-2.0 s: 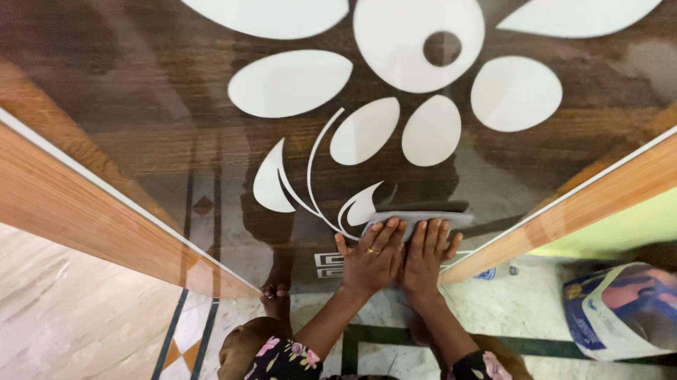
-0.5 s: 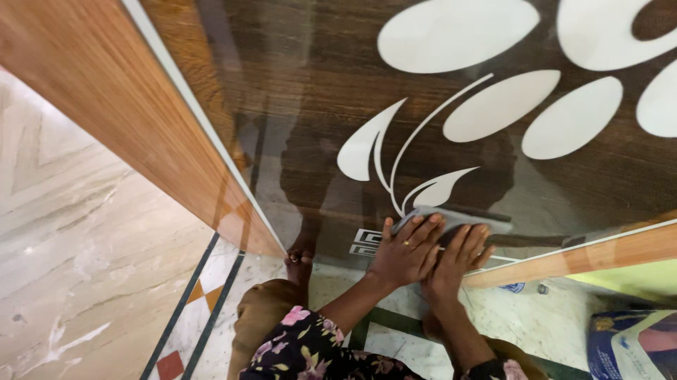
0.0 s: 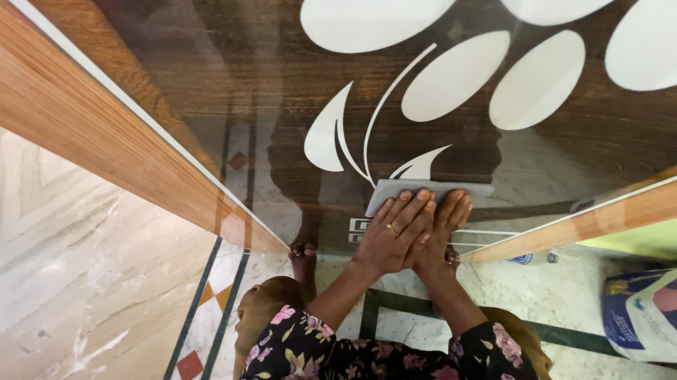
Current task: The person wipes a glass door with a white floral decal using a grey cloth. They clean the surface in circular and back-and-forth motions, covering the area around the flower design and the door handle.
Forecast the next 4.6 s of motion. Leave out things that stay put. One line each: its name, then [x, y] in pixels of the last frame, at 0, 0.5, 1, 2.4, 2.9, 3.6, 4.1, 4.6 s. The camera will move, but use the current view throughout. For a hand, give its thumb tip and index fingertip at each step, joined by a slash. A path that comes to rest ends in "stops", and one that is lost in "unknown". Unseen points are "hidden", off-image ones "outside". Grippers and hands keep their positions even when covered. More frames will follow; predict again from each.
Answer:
grey cloth: [425, 196] [418, 196] [425, 203] [449, 196] [440, 197] [443, 195] [440, 205] [454, 205]
left hand: [423, 234]/[434, 208] [420, 238]/[407, 200] [427, 241]/[419, 205] [447, 239]/[437, 197] [431, 235]/[425, 200] [439, 232]/[431, 198] [430, 236]/[428, 206] [446, 240]/[453, 209]
right hand: [409, 220]/[438, 193] [410, 224]/[423, 196] [414, 225]/[430, 198] [441, 224]/[451, 194] [423, 226]/[438, 196] [432, 223]/[447, 194] [419, 223]/[443, 199] [431, 222]/[457, 201]

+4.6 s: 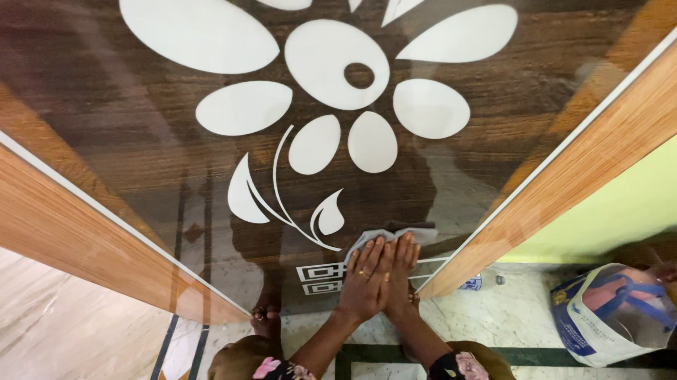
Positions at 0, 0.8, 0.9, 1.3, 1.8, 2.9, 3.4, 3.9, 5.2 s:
grey cloth: [388, 242] [378, 222] [399, 214] [373, 220] [368, 227] [410, 217] [384, 228] [376, 226] [366, 227]
left hand: [386, 275]/[386, 246] [299, 240]/[267, 224] [301, 241]/[266, 225] [294, 242]/[259, 230] [291, 246]/[253, 234] [292, 245]/[253, 233] [293, 260]/[258, 246] [370, 262]/[358, 230] [373, 273]/[361, 232]
right hand: [374, 261]/[391, 238] [347, 244]/[357, 219] [368, 235]/[392, 207] [339, 244]/[368, 217] [327, 249]/[365, 219] [366, 240]/[409, 213] [357, 256]/[395, 231] [356, 245]/[382, 222] [355, 244]/[372, 220]

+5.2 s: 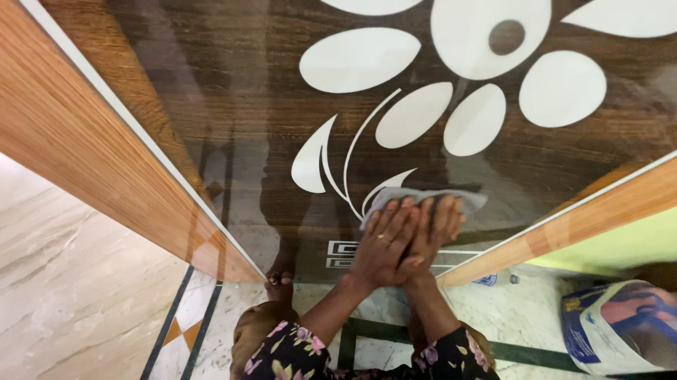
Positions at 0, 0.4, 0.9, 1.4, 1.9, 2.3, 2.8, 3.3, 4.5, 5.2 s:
grey cloth: [420, 206] [407, 222] [382, 238] [428, 231] [419, 221] [394, 232] [330, 219] [334, 206] [289, 219] [319, 208]
left hand: [420, 254]/[412, 209] [410, 261]/[404, 224] [385, 270]/[374, 238] [435, 267]/[431, 232] [428, 257]/[415, 220] [396, 267]/[391, 233] [335, 250]/[305, 222] [337, 244]/[307, 209] [299, 253]/[256, 231] [331, 245]/[299, 214]
right hand: [406, 222]/[429, 199] [391, 234]/[417, 213] [369, 259]/[382, 232] [408, 243]/[439, 226] [408, 238]/[421, 215] [376, 247]/[401, 226] [328, 242]/[325, 214] [317, 230]/[329, 200] [306, 241]/[289, 215] [324, 235]/[321, 208]

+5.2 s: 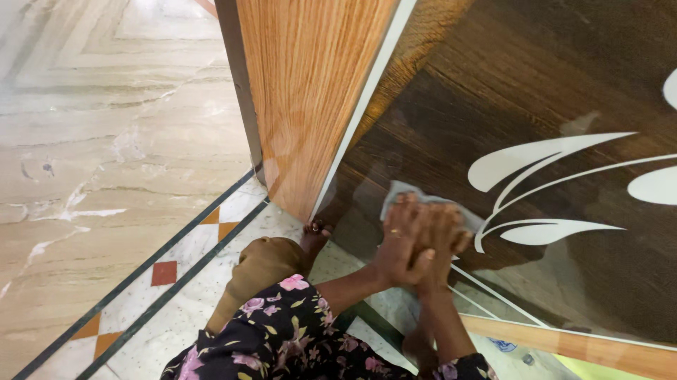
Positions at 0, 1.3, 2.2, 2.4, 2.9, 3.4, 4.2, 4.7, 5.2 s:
grey cloth: [427, 209] [478, 230] [454, 237] [477, 223] [452, 207] [444, 219] [482, 239] [475, 228] [487, 236]
left hand: [428, 250]/[419, 206] [494, 259]/[494, 227] [467, 262]/[467, 227] [492, 263]/[485, 218] [470, 244]/[444, 197] [466, 243]/[448, 208] [495, 262]/[497, 233] [490, 253]/[491, 219] [500, 264]/[500, 229]
right hand: [406, 233]/[421, 208] [498, 280]/[557, 288] [498, 272]/[556, 279] [497, 267]/[556, 279] [502, 265]/[561, 281] [502, 268]/[561, 283] [506, 274]/[568, 288] [507, 270]/[571, 287] [511, 270]/[575, 286]

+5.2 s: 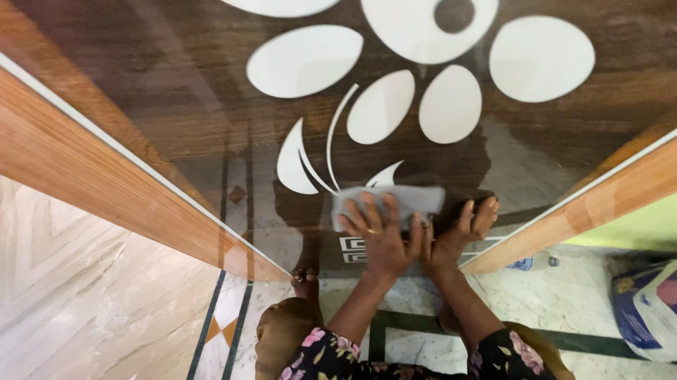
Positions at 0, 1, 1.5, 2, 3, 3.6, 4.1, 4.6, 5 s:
grey cloth: [385, 207] [389, 217] [390, 211] [400, 206] [387, 212] [391, 207] [391, 216] [380, 204] [376, 210]
left hand: [416, 219]/[384, 198] [385, 239]/[375, 212] [373, 240]/[379, 215] [386, 239]/[385, 211] [376, 241]/[370, 212] [375, 230]/[375, 206] [375, 231]/[379, 215] [366, 225]/[368, 203] [366, 230]/[371, 205]
right hand: [428, 219]/[473, 201] [395, 230]/[391, 214] [389, 227]/[392, 209] [400, 225]/[406, 205] [392, 230]/[399, 208] [391, 226]/[401, 204] [393, 220]/[397, 208] [382, 215]/[384, 194] [375, 223]/[382, 203]

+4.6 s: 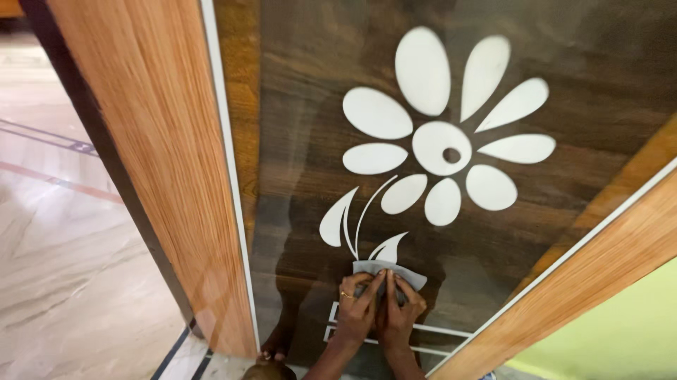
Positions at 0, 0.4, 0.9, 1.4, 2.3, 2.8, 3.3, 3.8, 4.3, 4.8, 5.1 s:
grey cloth: [387, 278] [385, 281] [453, 139] [503, 55] [496, 82] [484, 86] [446, 137] [458, 126] [485, 84] [438, 186] [502, 94]
left hand: [374, 293]/[381, 272] [373, 298]/[382, 275] [429, 160]/[455, 125] [465, 98]/[483, 42] [452, 131]/[468, 81] [445, 124]/[458, 76] [419, 173]/[429, 135] [421, 166]/[441, 119] [414, 109]/[409, 55] [399, 108]/[402, 56] [398, 109]/[402, 60]
right hand: [385, 289]/[391, 270] [382, 292]/[392, 274] [465, 147]/[470, 121] [481, 80]/[510, 28] [479, 107]/[501, 57] [467, 116]/[487, 68] [429, 166]/[445, 129] [429, 166]/[454, 119] [426, 120]/[468, 59] [412, 206]/[425, 172] [455, 128]/[490, 79]

